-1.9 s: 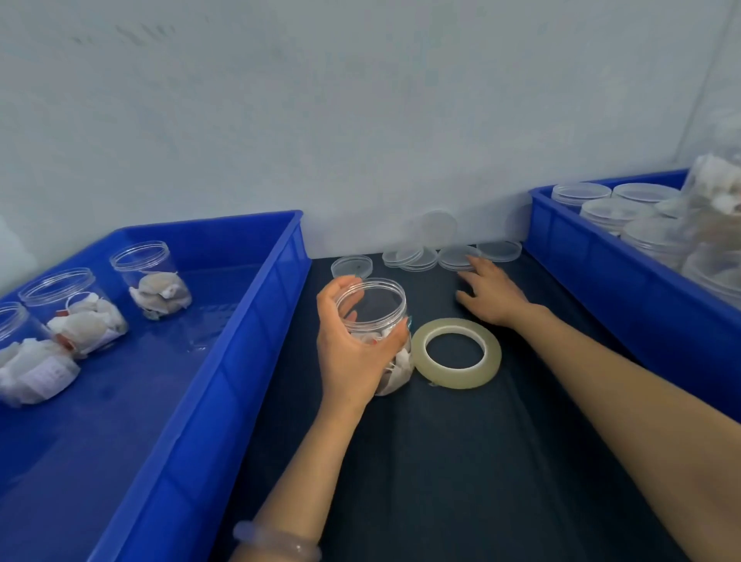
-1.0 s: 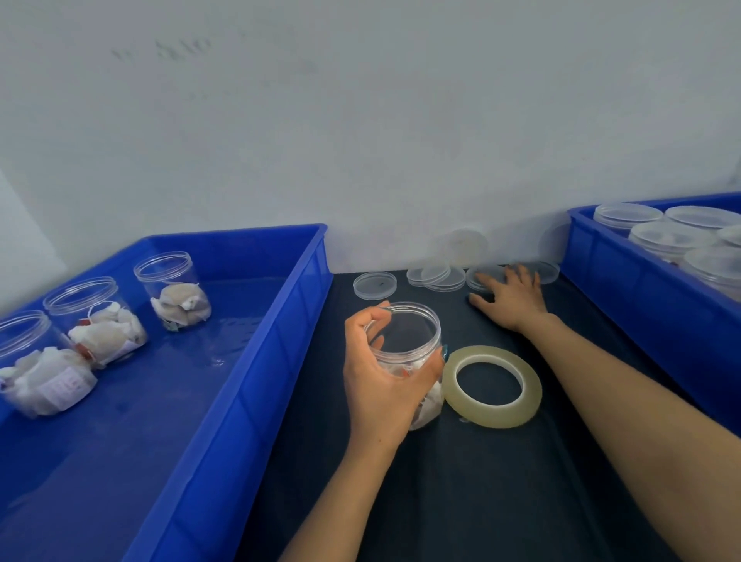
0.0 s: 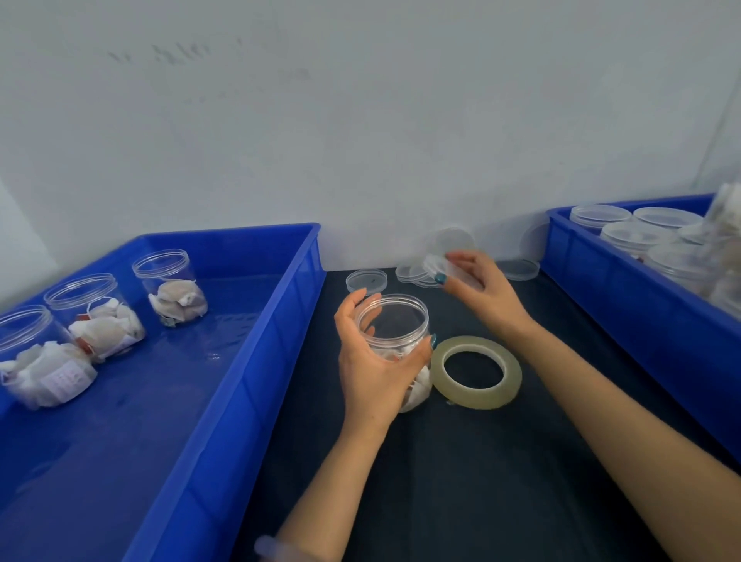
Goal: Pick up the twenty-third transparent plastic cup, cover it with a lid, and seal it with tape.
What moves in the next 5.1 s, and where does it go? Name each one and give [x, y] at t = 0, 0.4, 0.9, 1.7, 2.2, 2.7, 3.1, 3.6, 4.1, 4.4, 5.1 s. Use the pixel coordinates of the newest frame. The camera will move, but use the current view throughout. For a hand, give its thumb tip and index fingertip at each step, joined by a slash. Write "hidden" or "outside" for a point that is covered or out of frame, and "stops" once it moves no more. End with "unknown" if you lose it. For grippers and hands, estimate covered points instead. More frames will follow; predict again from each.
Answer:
clear plastic cup with tea bags: [397, 353] [398, 371] [403, 363] [399, 368] [421, 384] [402, 382] [421, 377] [430, 385] stops
clear round plastic lid: [453, 272] [389, 322] [393, 318] [387, 325] [395, 314] [382, 324] [407, 329] [411, 334] stops
roll of clear yellowish tape: [476, 372] [476, 372] [476, 372] [476, 372] [476, 372] [475, 380] [478, 363] [474, 310] [476, 317] [477, 329] [530, 308]
left hand: [435, 344]/[372, 288] [421, 340]/[357, 289] [433, 336]/[377, 301] [429, 330]/[395, 298] [407, 317]/[394, 290] [420, 326]/[372, 285] [444, 347]/[392, 293] [453, 339]/[433, 300] [429, 329]/[424, 326] [433, 336]/[431, 333] [419, 350]/[426, 348]
right hand: [433, 277]/[438, 254] [373, 352]/[362, 309] [381, 391]/[396, 307] [359, 384]/[392, 314] [415, 381]/[382, 353] [433, 387]/[428, 346] [488, 389]/[486, 379] [480, 338]/[465, 327] [467, 357]/[460, 338] [473, 347]/[472, 333] [504, 329]/[539, 348]

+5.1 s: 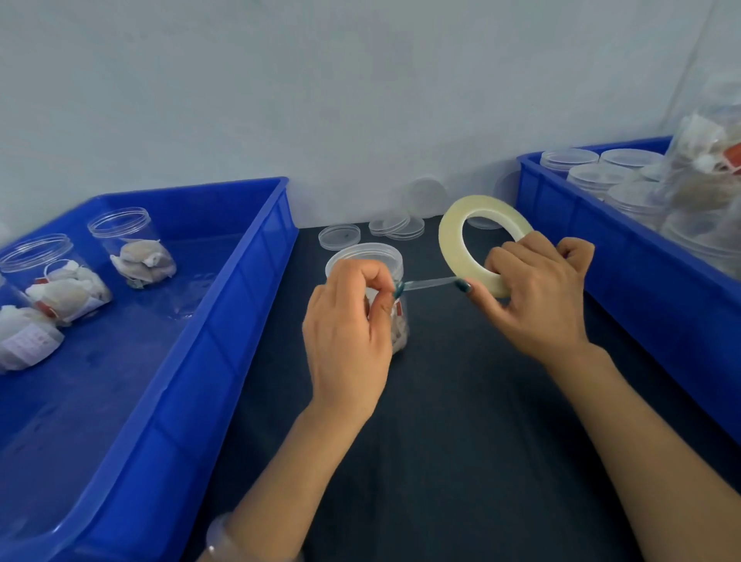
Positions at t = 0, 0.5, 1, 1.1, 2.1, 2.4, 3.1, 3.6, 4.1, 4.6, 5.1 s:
clear plastic cup with tea bags: [384, 311] [384, 311] [384, 311] [384, 311] [384, 311] [384, 311] [384, 311] [368, 308] [364, 310] [382, 320] [386, 323]
clear round plastic lid: [365, 261] [365, 261] [365, 261] [365, 261] [365, 261] [365, 261] [365, 261] [362, 268] [360, 269] [381, 274] [385, 273]
roll of clear yellowish tape: [489, 245] [515, 224] [472, 238] [473, 238] [473, 256] [464, 249] [451, 264] [447, 264] [447, 269] [457, 260] [452, 268]
left hand: [379, 288]/[385, 285] [443, 311]/[415, 272] [505, 345]/[489, 334] [492, 345]/[480, 342] [344, 324]/[355, 316] [328, 315]/[337, 310] [319, 285]/[310, 269] [369, 296]/[348, 251] [335, 259]/[347, 240] [417, 305]/[376, 259] [396, 292]/[385, 251]
right hand: [462, 265]/[497, 285] [497, 234]/[523, 264] [470, 264]/[481, 273] [474, 262]/[482, 273] [441, 270]/[472, 281] [423, 267]/[466, 290] [419, 270]/[452, 294] [420, 268]/[450, 294] [420, 266]/[452, 299] [426, 272]/[467, 299] [433, 280]/[456, 288]

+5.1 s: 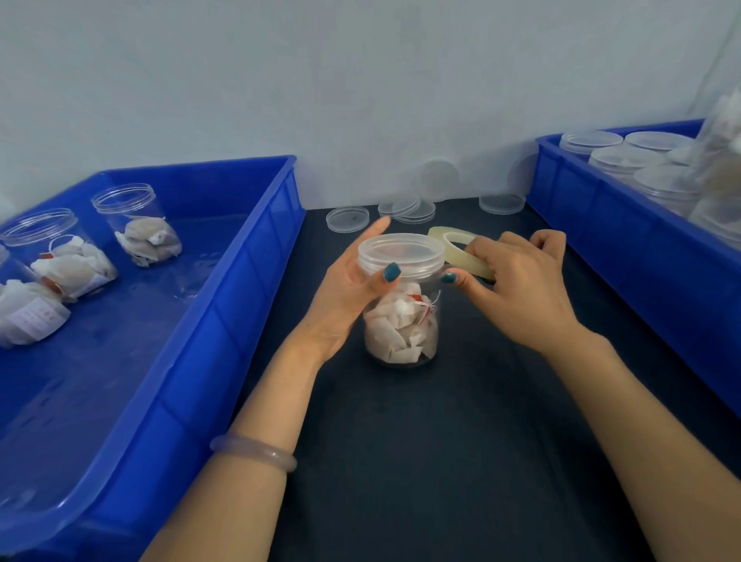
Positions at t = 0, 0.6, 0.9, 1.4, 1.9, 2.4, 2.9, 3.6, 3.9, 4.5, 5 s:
clear plastic cup with tea bags: [402, 305] [402, 306] [404, 308] [405, 289] [412, 309] [411, 303] [395, 297] [417, 311] [400, 307] [409, 314] [405, 315]
clear round plastic lid: [401, 253] [406, 252] [408, 254] [397, 246] [409, 258] [409, 260] [393, 253] [412, 260] [398, 264] [405, 271] [410, 266]
roll of clear yellowish tape: [468, 251] [484, 240] [478, 264] [458, 257] [484, 242] [484, 242] [477, 239] [478, 243] [469, 253] [474, 244] [467, 244]
left hand: [410, 274]/[397, 232] [409, 269]/[408, 250] [396, 264]/[409, 240] [436, 280]/[378, 220] [430, 298]/[412, 241] [414, 307]/[400, 237] [419, 286]/[383, 227] [416, 290]/[405, 242] [421, 304]/[395, 236] [408, 302]/[404, 246] [472, 300]/[407, 243]
right hand: [449, 262]/[470, 272] [458, 245]/[491, 278] [448, 258]/[455, 273] [437, 269]/[459, 270] [466, 253]/[498, 269] [451, 266]/[478, 276] [470, 256]/[481, 278] [456, 261]/[489, 276] [441, 268]/[474, 277] [450, 267]/[476, 269] [458, 265]/[466, 276]

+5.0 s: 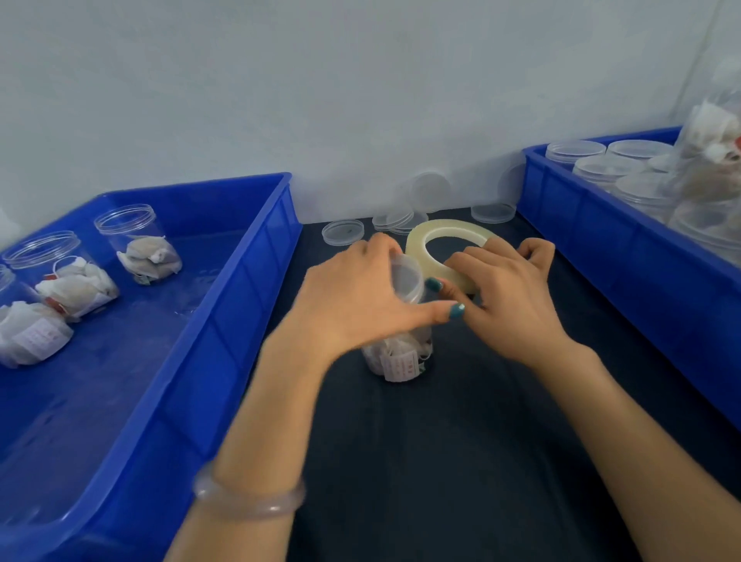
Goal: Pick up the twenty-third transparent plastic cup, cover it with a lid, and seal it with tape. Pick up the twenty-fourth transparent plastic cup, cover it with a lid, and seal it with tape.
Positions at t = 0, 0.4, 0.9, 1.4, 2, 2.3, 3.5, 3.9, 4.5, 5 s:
clear plastic cup with tea bags: [396, 326] [384, 324] [386, 321] [385, 319] [392, 339] [388, 328] [393, 333] [421, 275] hidden hidden
clear round plastic lid: [399, 278] [393, 274] [398, 273] [395, 270] [404, 288] [401, 276] [404, 274] [424, 220] hidden hidden
roll of clear yellowish tape: [454, 255] [455, 245] [462, 247] [458, 243] [509, 221] [455, 264] [445, 309] stops
left hand: [459, 309]/[397, 255] [436, 291]/[402, 254] [430, 280]/[413, 257] [422, 278]/[407, 258] [432, 297]/[418, 276] [433, 290]/[415, 272] [423, 275]/[422, 261] [367, 284]/[382, 285] unknown
right hand: [445, 276]/[455, 286] [441, 276]/[444, 276] [448, 265]/[461, 284] [447, 262]/[448, 279] [482, 223]/[483, 238] [436, 273]/[448, 293] [378, 377]/[389, 298] [407, 322]/[424, 258] unknown

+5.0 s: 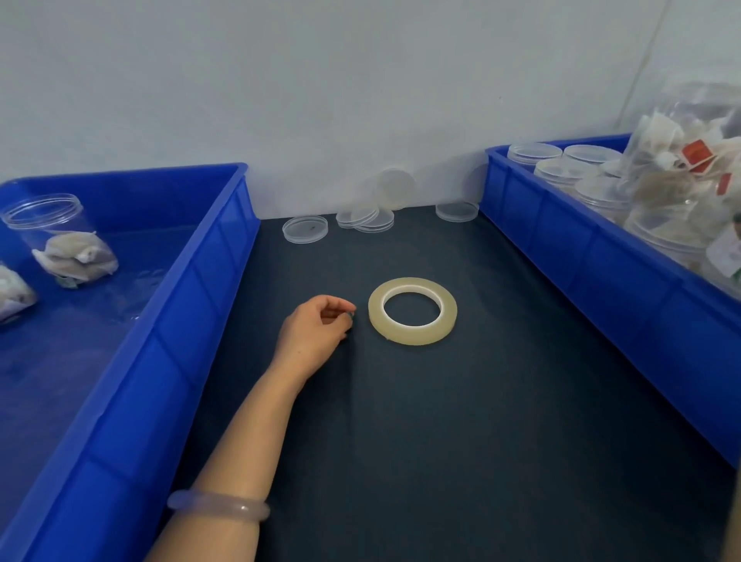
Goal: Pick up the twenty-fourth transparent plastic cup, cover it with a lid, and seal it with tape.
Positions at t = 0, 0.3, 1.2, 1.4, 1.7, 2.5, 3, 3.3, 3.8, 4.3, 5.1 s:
clear plastic cup with tea bags: [12, 287] [12, 287] [12, 287] [12, 287] [12, 287] [12, 287] outside outside outside [226, 264] [326, 309]

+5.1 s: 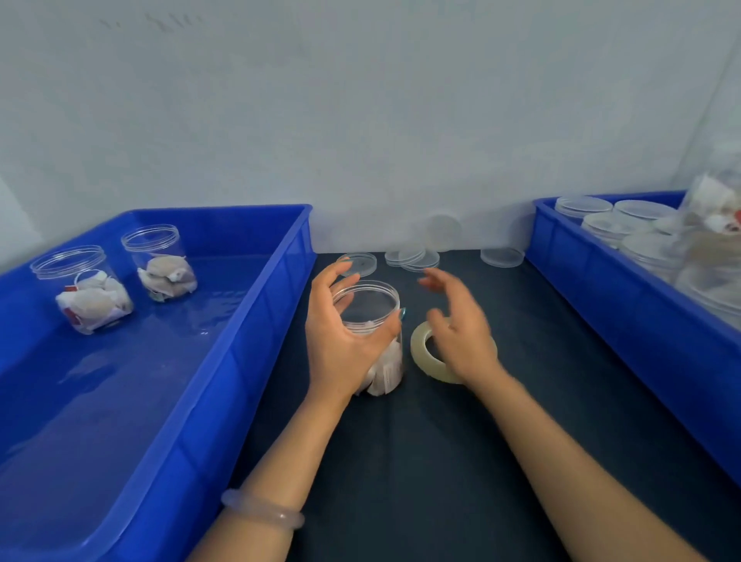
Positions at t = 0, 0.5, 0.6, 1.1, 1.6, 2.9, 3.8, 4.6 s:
clear plastic cup with tea bags: [373, 341] [375, 336] [375, 336] [374, 336] [381, 342] [378, 339] [386, 327] [382, 361]
clear round plastic lid: [502, 256] [502, 256] [499, 255] [487, 271] [370, 289] [368, 298] [365, 274] [352, 309]
left hand: [401, 312]/[350, 262] [402, 309]/[362, 273] [401, 309]/[362, 274] [403, 310]/[361, 272] [419, 317]/[344, 254] [403, 314]/[389, 293] [329, 282]/[384, 285] [360, 296]/[364, 287]
right hand: [430, 313]/[423, 271] [485, 283]/[492, 269] [484, 280]/[490, 267] [498, 276]/[494, 270] [387, 259]/[376, 248] [360, 374]/[376, 312] [401, 332]/[362, 324] [364, 371]/[360, 359]

